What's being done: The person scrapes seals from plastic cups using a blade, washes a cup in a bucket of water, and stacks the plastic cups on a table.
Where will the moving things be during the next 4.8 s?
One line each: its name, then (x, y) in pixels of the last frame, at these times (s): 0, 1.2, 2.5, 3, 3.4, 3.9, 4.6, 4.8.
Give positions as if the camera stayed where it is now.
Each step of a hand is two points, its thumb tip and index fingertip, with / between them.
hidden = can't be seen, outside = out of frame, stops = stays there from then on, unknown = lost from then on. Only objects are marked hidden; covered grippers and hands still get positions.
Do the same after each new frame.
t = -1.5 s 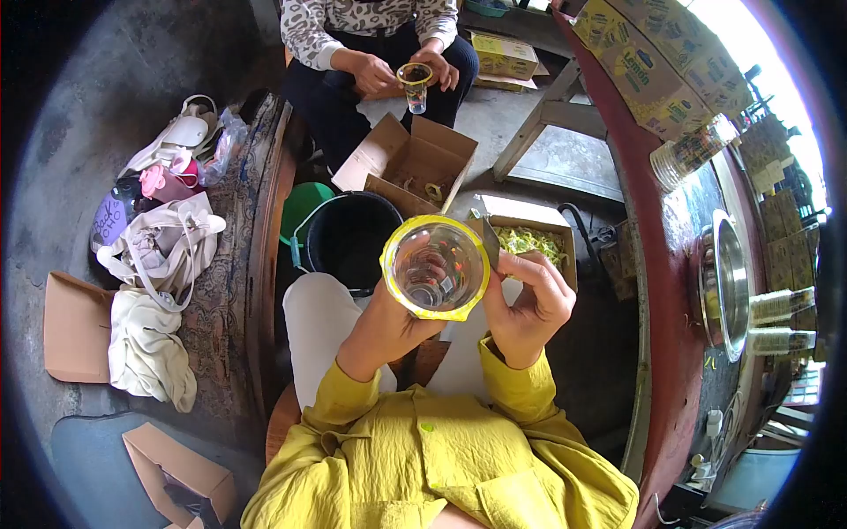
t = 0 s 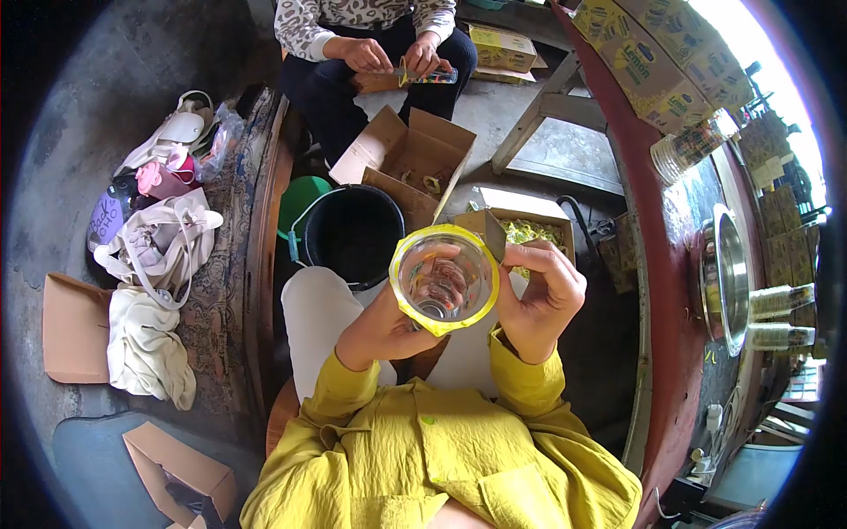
flat metal blade: (495, 238) (506, 259) (507, 258) (511, 263) stops
left hand: (455, 332)/(451, 247) (460, 327)/(446, 239) (457, 330)/(451, 246) (469, 338)/(456, 250) (467, 336)/(454, 251) (463, 345)/(456, 258) (459, 316)/(439, 238) (464, 318)/(442, 235)
right hand: (496, 263)/(505, 247) (493, 277)/(509, 270) (496, 277)/(511, 271) (501, 282)/(519, 272) (498, 283)/(510, 279) (500, 280)/(512, 270) stops

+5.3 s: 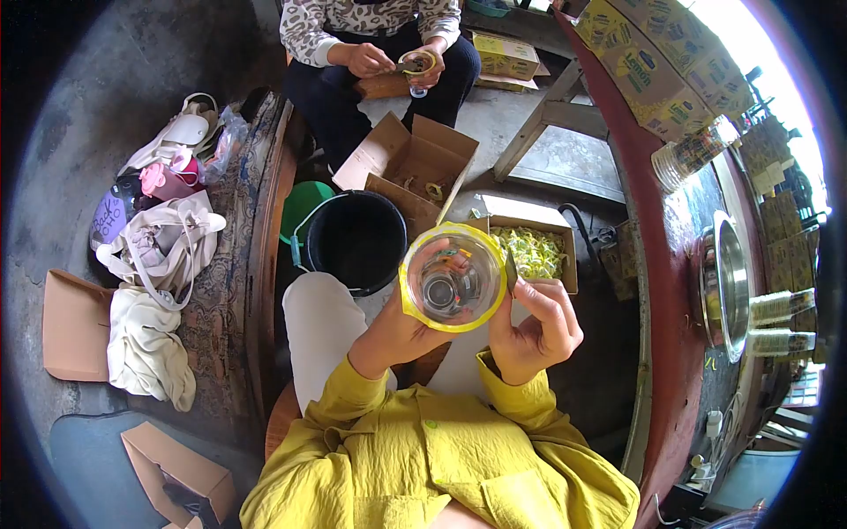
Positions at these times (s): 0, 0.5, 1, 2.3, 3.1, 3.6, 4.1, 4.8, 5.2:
clear plastic cup with yellow rim: (451, 279) (459, 299) (448, 289) (456, 288) (453, 292) (451, 296) (450, 297) (451, 288) (447, 298)
left hand: (471, 324)/(445, 242) (471, 343)/(462, 262) (472, 334)/(448, 255) (474, 329)/(460, 254) (463, 338)/(450, 257) (456, 342)/(449, 261) (455, 341)/(440, 256) (467, 320)/(440, 248) (467, 336)/(448, 259)

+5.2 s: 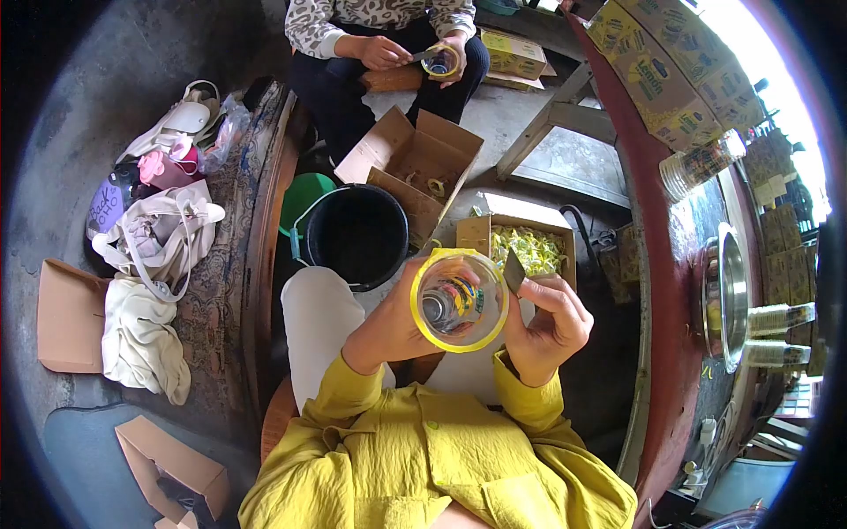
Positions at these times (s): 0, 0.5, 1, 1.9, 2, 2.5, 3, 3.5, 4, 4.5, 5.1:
flat metal blade: (513, 271) (520, 269) (520, 291) (520, 288) (518, 292) (508, 288) stops
left hand: (474, 340)/(460, 263) (474, 350)/(464, 265) (477, 332)/(455, 251) (480, 348)/(466, 267) (481, 347)/(461, 264) (467, 357)/(463, 276) (468, 357)/(462, 274) (463, 347)/(447, 267) (470, 321)/(449, 257) (466, 338)/(456, 265) (461, 353)/(457, 274)
right hand: (506, 287)/(519, 284) (509, 288)/(526, 280) (506, 299)/(523, 301) (509, 298)/(526, 298) (508, 300)/(524, 300) (503, 302)/(516, 297) (498, 301)/(509, 296) (498, 302)/(510, 297) (500, 298)/(511, 302) stops

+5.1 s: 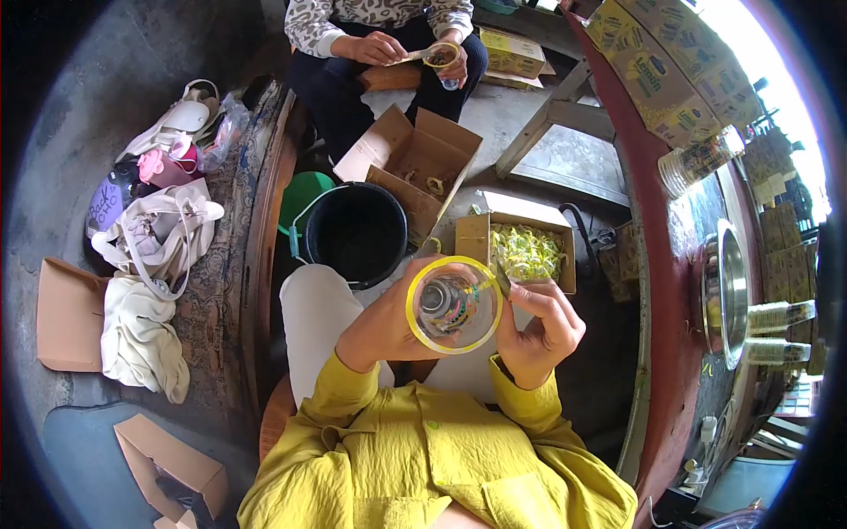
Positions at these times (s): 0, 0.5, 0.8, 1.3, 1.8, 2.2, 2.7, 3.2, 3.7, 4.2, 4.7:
clear plastic cup with yellow rim: (451, 304) (452, 304) (440, 282) (438, 285) (404, 286) (411, 296) (402, 282) (413, 274) (425, 286) (430, 283) (423, 276)
flat metal blade: (502, 279) (515, 274) (506, 277) (489, 267) (476, 256) (464, 271) (489, 258) (476, 266) (482, 264) (494, 260) (487, 276)
left hand: (459, 348)/(455, 269) (463, 347)/(463, 269) (464, 323)/(439, 244) (457, 325)/(436, 248) (431, 331)/(409, 254) (430, 344)/(425, 261) (418, 324)/(416, 247) (432, 320)/(417, 236) (449, 330)/(433, 252) (448, 332)/(439, 250) (444, 322)/(431, 241)
right hand: (501, 289)/(512, 292) (503, 286)/(518, 284) (499, 288)/(512, 288) (491, 278)/(498, 276) (468, 275)/(481, 267) (461, 284)/(472, 280) (477, 276)/(494, 270) (470, 281)/(482, 276) (472, 280)/(488, 278) (482, 277)/(499, 271) (478, 289)/(495, 287)

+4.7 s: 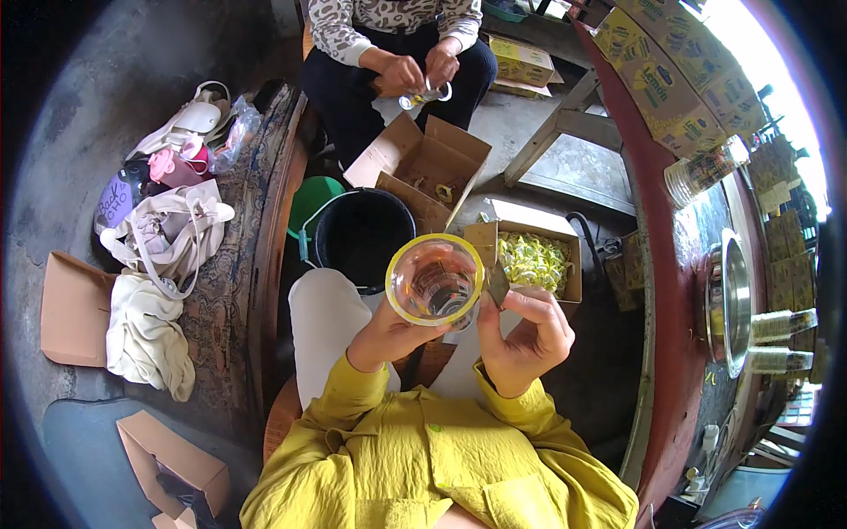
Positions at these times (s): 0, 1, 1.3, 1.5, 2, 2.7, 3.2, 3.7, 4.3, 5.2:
clear plastic cup with yellow rim: (435, 282) (447, 291) (451, 295) (447, 286) (456, 289) (434, 265) (373, 244) (379, 244) (410, 230) (365, 226)
flat metal blade: (498, 283) (506, 274) (509, 271) (518, 269) (507, 268) (556, 237) hidden hidden (521, 214) (508, 228)
left hand: (455, 327)/(444, 248) (467, 334)/(455, 259) (468, 342)/(462, 262) (467, 331)/(458, 252) (471, 330)/(463, 256) (444, 290)/(440, 230) (387, 255)/(378, 217) (391, 255)/(380, 215) (408, 222)/(404, 193) (374, 223)/(376, 225)

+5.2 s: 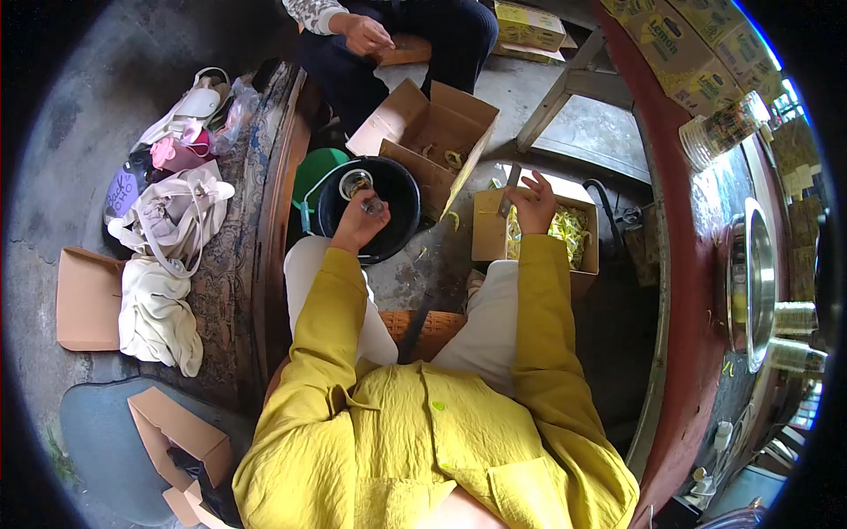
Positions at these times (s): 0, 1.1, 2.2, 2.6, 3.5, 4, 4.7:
clear plastic cup with yellow rim: (361, 193) outside (723, 135) (715, 137) stops
flat metal blade: (510, 190) (520, 180) hidden hidden (509, 162) (515, 162) (504, 157)
right hand: (505, 190)/(531, 172) (508, 189)/(536, 175) (524, 177)/(543, 165) (515, 184)/(533, 181) (505, 163)/(533, 156) (511, 160)/(538, 156) (501, 156)/(524, 151)

